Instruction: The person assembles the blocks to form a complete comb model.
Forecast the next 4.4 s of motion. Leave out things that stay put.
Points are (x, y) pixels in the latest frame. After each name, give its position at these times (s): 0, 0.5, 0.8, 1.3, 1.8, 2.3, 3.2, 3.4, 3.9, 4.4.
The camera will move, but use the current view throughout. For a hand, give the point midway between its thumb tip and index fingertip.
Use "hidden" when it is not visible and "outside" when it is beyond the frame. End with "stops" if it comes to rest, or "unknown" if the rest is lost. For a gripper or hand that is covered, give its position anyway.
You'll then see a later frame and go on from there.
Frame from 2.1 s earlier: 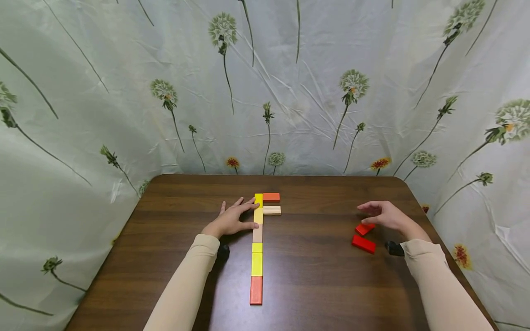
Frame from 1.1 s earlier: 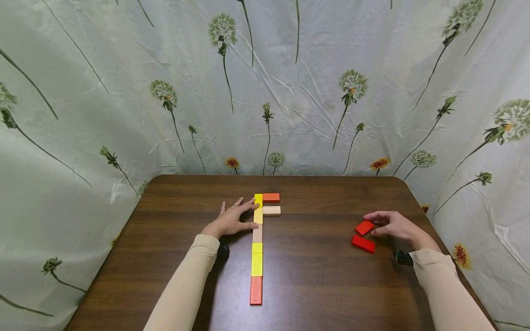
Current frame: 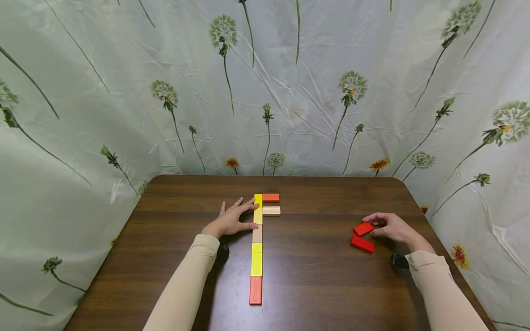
red wooden block: (363, 228) (359, 226) (357, 222) (349, 218) (341, 217) (333, 214) (317, 216) (313, 216) (303, 218) (290, 220)
right hand: (366, 230) (364, 229) (362, 227) (352, 222) (345, 221) (336, 218) (321, 219) (318, 220) (307, 222) (294, 223)

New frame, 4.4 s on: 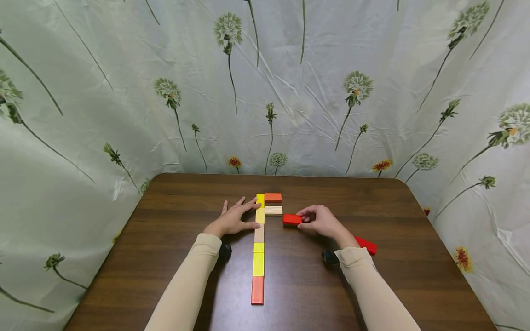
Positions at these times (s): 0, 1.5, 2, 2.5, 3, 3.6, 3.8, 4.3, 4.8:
red wooden block: (292, 220) (275, 224) stops
right hand: (296, 223) (278, 228) (276, 228) (276, 228) (281, 228) (300, 226) (309, 227) (332, 235) (353, 243)

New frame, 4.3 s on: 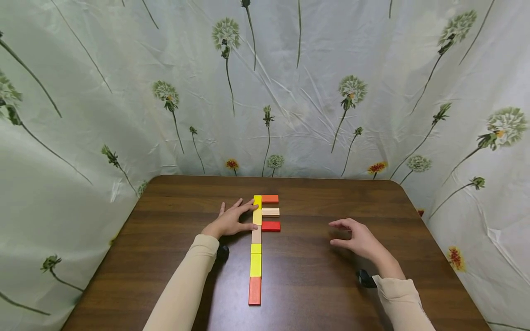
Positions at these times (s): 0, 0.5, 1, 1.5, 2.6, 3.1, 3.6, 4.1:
red wooden block: (362, 245) (362, 245) (362, 245) (362, 245) (360, 245) (360, 245) (352, 242) (334, 238)
right hand: (328, 236) (348, 243) (362, 249) (368, 253) (366, 254) (366, 252) (357, 248) (339, 244)

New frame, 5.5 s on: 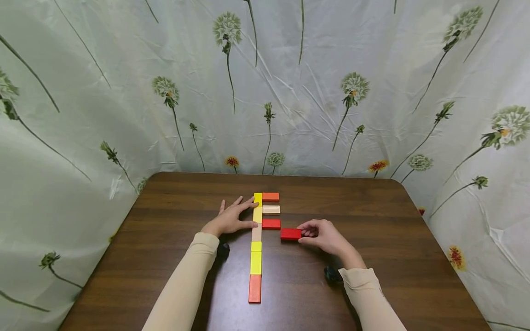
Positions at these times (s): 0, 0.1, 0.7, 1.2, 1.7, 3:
red wooden block: (291, 234) (289, 235) (277, 237) (274, 237) stops
right hand: (297, 237) (294, 238) (282, 240) (279, 240) stops

